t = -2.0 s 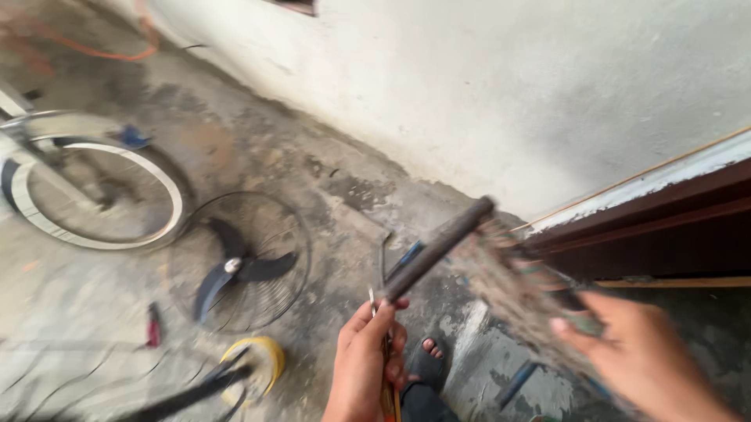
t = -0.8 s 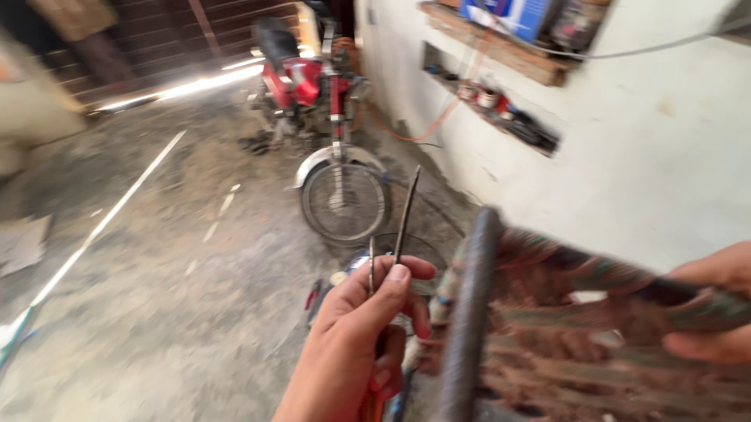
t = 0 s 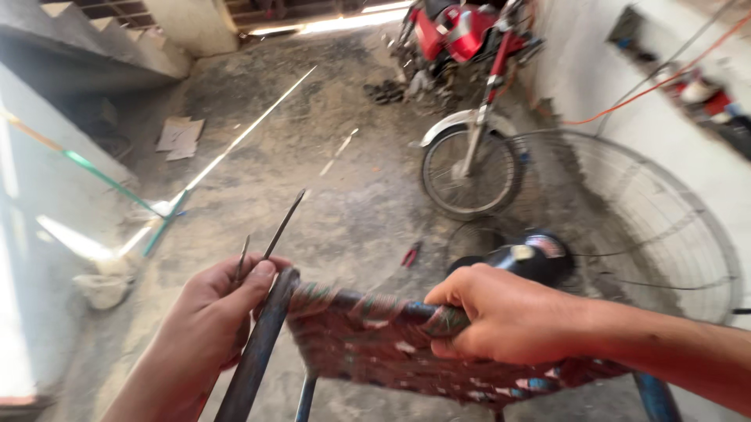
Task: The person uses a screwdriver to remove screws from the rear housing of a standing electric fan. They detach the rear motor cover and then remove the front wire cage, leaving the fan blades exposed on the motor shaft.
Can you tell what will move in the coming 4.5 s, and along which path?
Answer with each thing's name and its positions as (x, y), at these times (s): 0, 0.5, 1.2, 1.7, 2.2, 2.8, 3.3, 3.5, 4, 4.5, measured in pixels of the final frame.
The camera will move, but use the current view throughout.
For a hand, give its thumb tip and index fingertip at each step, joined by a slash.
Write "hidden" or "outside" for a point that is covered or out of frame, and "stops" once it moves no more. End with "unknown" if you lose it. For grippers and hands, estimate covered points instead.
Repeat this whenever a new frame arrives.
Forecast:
woven metal-frame stool: (434, 349) (306, 239) (333, 144) (362, 157) (381, 183) (379, 183) (385, 173) stops
yellow and black screwdriver: (261, 267) (206, 166) (313, 112) (352, 139) (365, 166) (365, 178) (375, 177) (382, 185) (397, 221) (402, 230)
small orange-capped tester screwdriver: (235, 293) (191, 175) (302, 118) (344, 142) (359, 169) (362, 180) (371, 177) (379, 185) (393, 220) (399, 228)
red-handled pliers: (412, 254) (412, 254) (412, 254) (412, 254) (412, 254) (412, 254) (412, 254) (414, 256) (419, 258) (428, 256)
left hand: (270, 269)/(284, 277) (209, 170)/(214, 178) (311, 112)/(313, 124) (351, 138)/(353, 148) (364, 165)/(365, 172) (368, 171)/(371, 175) (377, 169)/(381, 173) (387, 176)/(389, 181) (403, 214)/(404, 220) (409, 224)/(409, 229)
right hand: (434, 355)/(442, 344) (310, 231)/(312, 219) (336, 141)/(343, 140) (360, 150)/(363, 149) (377, 178)/(374, 175) (378, 177)/(374, 173) (388, 171)/(393, 170) (400, 188)/(403, 190) (413, 261)/(425, 266) (426, 258)/(432, 261)

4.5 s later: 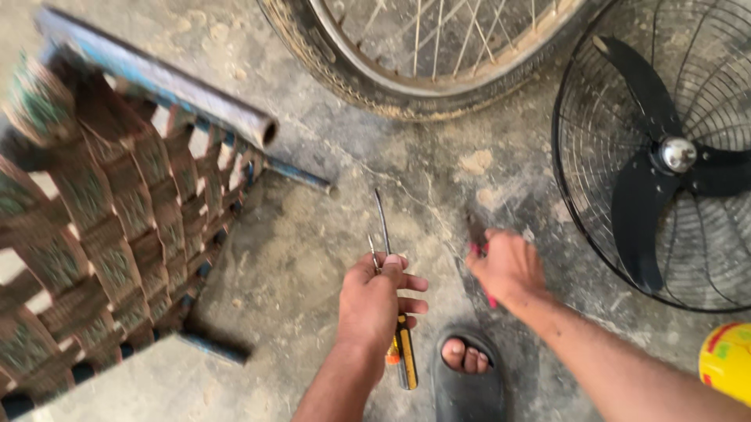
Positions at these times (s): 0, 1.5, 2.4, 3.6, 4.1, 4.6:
yellow and black screwdriver: (395, 293) (672, 294) outside outside outside outside
small orange-capped tester screwdriver: (381, 299) (635, 335) outside outside outside (706, 302)
red-handled pliers: (479, 252) (506, 187) stops
left hand: (393, 255)/(403, 265) (659, 216)/(663, 265) outside outside outside outside/(750, 256)
right hand: (472, 253)/(486, 245) (710, 334)/(629, 381) outside outside outside outside/(737, 329)

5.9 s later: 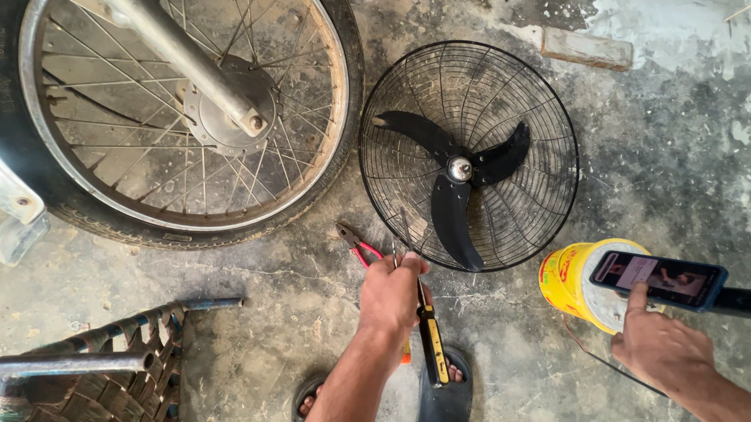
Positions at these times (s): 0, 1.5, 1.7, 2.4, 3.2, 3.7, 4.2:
yellow and black screwdriver: (425, 311) (426, 314) (432, 316) (498, 276) hidden hidden hidden
small orange-capped tester screwdriver: (400, 305) (402, 311) (408, 314) (418, 286) hidden hidden hidden
left hand: (410, 257)/(425, 275) (410, 264)/(426, 281) (416, 265)/(433, 283) (434, 228)/(439, 244) unknown
right hand: (626, 338)/(654, 282) (619, 323)/(673, 276) (566, 323)/(590, 291) (493, 294)/(486, 297) unknown

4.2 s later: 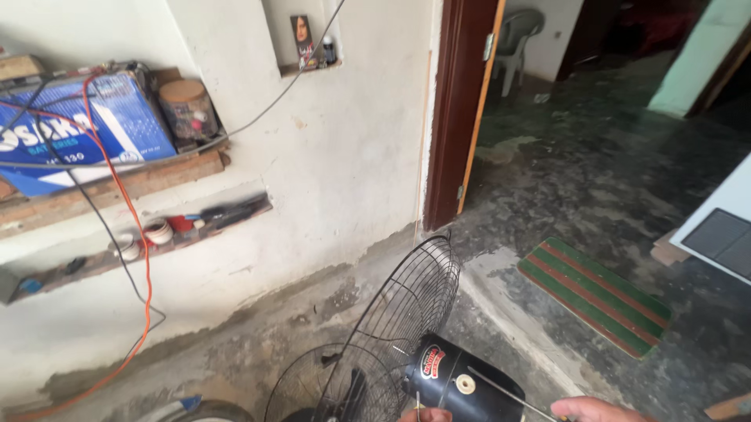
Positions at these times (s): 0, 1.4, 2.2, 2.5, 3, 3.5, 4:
yellow and black screwdriver: hidden (520, 414) (483, 381) (494, 386) (479, 386) (488, 397) (490, 398)
small orange-capped tester screwdriver: (418, 410) (455, 410) (461, 413) (460, 412) (461, 412) (463, 414) (470, 416)
left hand: (448, 387)/(449, 388) (471, 421)/(470, 405) (479, 421)/(474, 411) (478, 421)/(472, 410) (480, 414)/(477, 413) outside/(477, 412) outside/(481, 415)

